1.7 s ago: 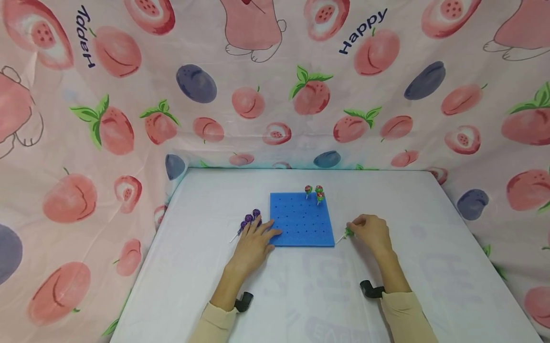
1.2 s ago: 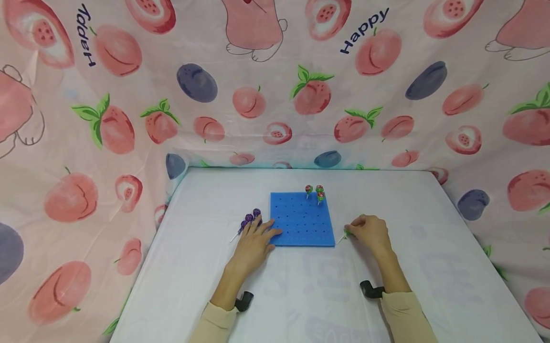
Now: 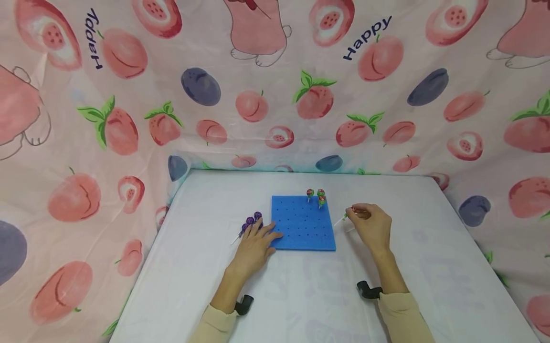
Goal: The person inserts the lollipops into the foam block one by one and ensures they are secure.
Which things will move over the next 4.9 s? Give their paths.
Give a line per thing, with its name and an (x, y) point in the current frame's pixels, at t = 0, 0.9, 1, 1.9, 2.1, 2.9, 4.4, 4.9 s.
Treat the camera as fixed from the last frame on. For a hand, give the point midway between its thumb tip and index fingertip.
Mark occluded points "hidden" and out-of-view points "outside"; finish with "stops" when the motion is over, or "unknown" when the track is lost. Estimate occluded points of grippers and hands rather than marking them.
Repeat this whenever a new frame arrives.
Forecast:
green and red lollipop: (350, 212) (342, 205) (340, 204) (332, 201) (330, 200) (323, 199) (315, 196) (313, 197)
right hand: (351, 208) (343, 205) (342, 204) (333, 201) (331, 200) (324, 198) (315, 197) (314, 198)

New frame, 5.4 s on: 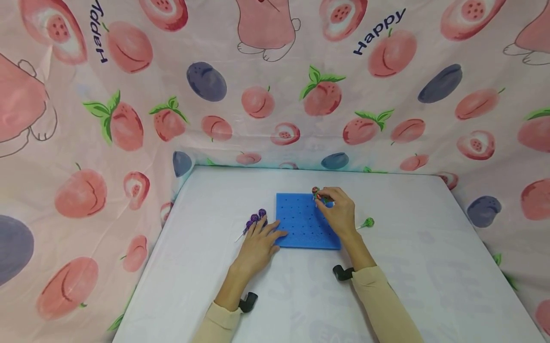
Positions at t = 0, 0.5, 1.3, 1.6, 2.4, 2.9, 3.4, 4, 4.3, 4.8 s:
right hand: (319, 196) (318, 197) (319, 199) (319, 199) (321, 197) (327, 196) (332, 196) (345, 199) (355, 201) (366, 206)

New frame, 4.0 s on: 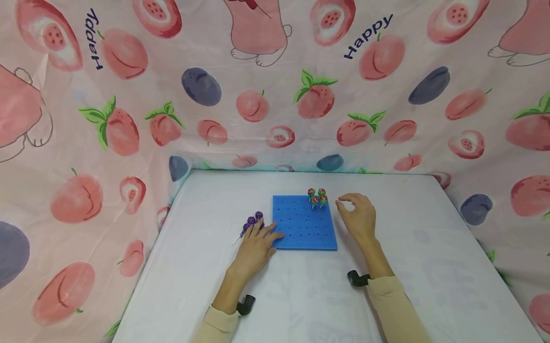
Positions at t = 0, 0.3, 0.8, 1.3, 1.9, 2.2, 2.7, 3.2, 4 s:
green and red lollipop: (364, 222) (364, 222) (364, 222) (364, 222) (362, 223) (362, 223) (362, 221) (361, 209) (345, 206)
right hand: (339, 200) (349, 201) (360, 206) (367, 212) (364, 216) (364, 219) (364, 217) (360, 207) (344, 205)

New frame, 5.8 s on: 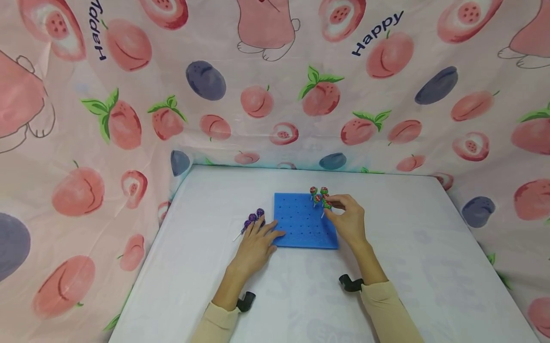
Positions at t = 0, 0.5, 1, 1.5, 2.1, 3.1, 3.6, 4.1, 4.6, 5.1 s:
right hand: (327, 204) (326, 206) (325, 208) (324, 210) (326, 209) (327, 228) stops

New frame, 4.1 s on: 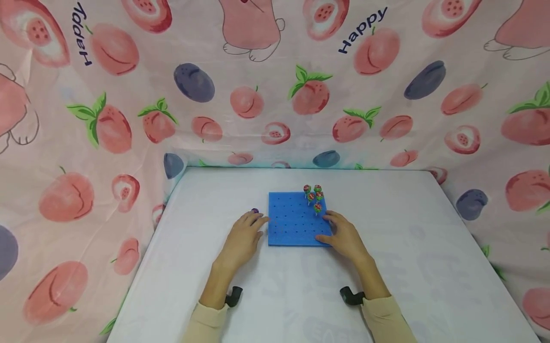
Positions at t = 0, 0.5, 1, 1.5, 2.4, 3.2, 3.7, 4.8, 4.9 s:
purple lollipop: (241, 224) (241, 224) (242, 222) (242, 221) (242, 217) (249, 202) (254, 199) (265, 192) (266, 192)
left hand: (266, 226) (247, 221) (248, 222) (247, 223) (247, 219) (254, 202) (261, 198) (272, 193) (272, 193)

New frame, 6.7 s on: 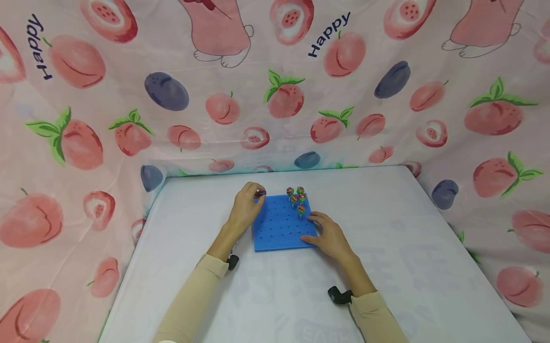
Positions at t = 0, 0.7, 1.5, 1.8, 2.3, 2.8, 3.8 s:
left hand: (265, 193) (267, 194) (267, 196) (266, 196) (256, 196) (241, 206) (237, 221)

